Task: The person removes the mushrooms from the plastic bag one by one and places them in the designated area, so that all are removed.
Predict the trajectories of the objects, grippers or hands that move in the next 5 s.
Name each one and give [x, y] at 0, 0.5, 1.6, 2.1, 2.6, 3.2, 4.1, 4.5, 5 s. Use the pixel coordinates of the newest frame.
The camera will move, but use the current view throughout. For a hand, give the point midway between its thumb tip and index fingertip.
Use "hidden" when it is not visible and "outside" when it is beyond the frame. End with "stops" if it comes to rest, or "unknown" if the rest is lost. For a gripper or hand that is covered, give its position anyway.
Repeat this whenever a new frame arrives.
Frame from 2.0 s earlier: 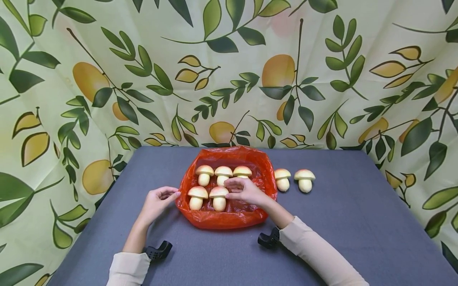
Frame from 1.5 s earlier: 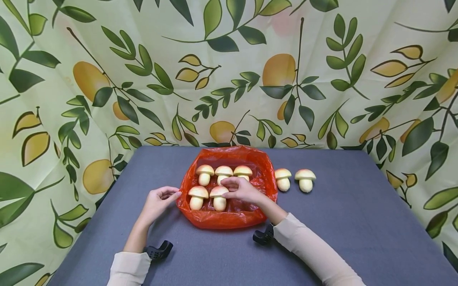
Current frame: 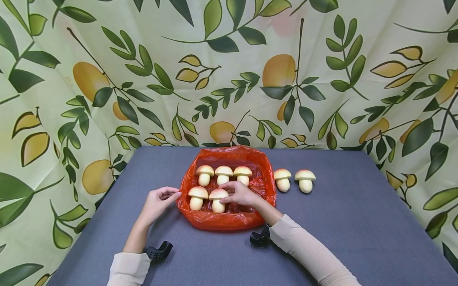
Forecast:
cream mushroom with reddish cap: [218, 199] [219, 198] [229, 194] [234, 193] [237, 191] [244, 192] [258, 190] [264, 190] [272, 188]
right hand: [220, 197] [221, 194] [231, 189] [236, 188] [240, 186] [247, 187] [262, 186] [269, 185] [278, 183]

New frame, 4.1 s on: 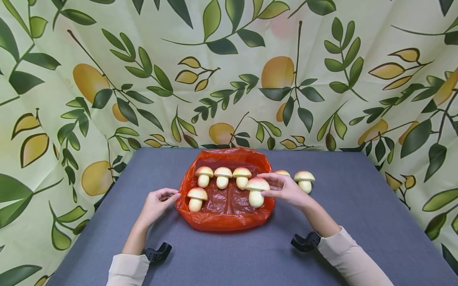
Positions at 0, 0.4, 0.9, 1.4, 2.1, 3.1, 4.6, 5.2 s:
cream mushroom with reddish cap: [257, 191] [263, 191] [271, 189] [280, 187] [294, 183] [312, 180] [327, 182] [326, 182]
right hand: [261, 187] [268, 186] [277, 184] [285, 182] [299, 177] [318, 175] [335, 178] [333, 178]

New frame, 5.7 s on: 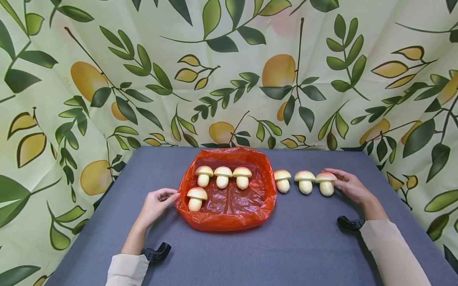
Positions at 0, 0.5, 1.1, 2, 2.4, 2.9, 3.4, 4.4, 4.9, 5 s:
right hand: [331, 177] [339, 176] [336, 176] [277, 193] [255, 197] [238, 194] [225, 193] [208, 189] [202, 192] [202, 193]

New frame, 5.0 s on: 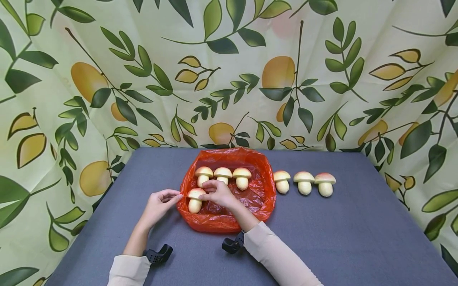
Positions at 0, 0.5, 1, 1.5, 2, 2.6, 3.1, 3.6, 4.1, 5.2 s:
cream mushroom with reddish cap: [195, 199] [196, 200] [197, 200] [197, 200] [198, 198] [201, 196] [205, 195] [214, 194] [221, 195] [239, 196]
right hand: [201, 194] [199, 196] [199, 197] [199, 196] [201, 194] [204, 191] [209, 190] [217, 189] [225, 189] [243, 191]

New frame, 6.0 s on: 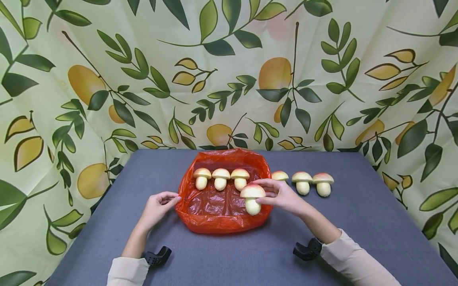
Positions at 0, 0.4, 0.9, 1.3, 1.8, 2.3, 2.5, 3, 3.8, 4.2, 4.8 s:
cream mushroom with reddish cap: [253, 199] [262, 200] [271, 199] [284, 196] [297, 192] [308, 189] [312, 188] [322, 186] [334, 183] [340, 181] [345, 182]
right hand: [256, 193] [266, 194] [276, 193] [290, 191] [303, 186] [314, 183] [318, 183] [329, 180] [342, 177] [348, 176] [355, 178]

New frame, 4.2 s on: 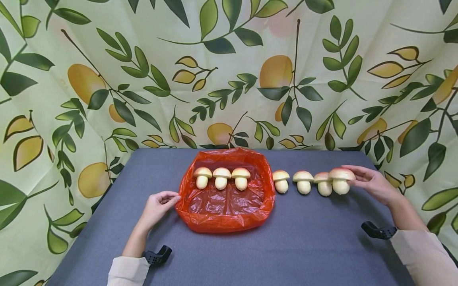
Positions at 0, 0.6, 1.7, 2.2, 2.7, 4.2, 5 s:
right hand: [350, 176] [357, 178] [357, 182] unknown

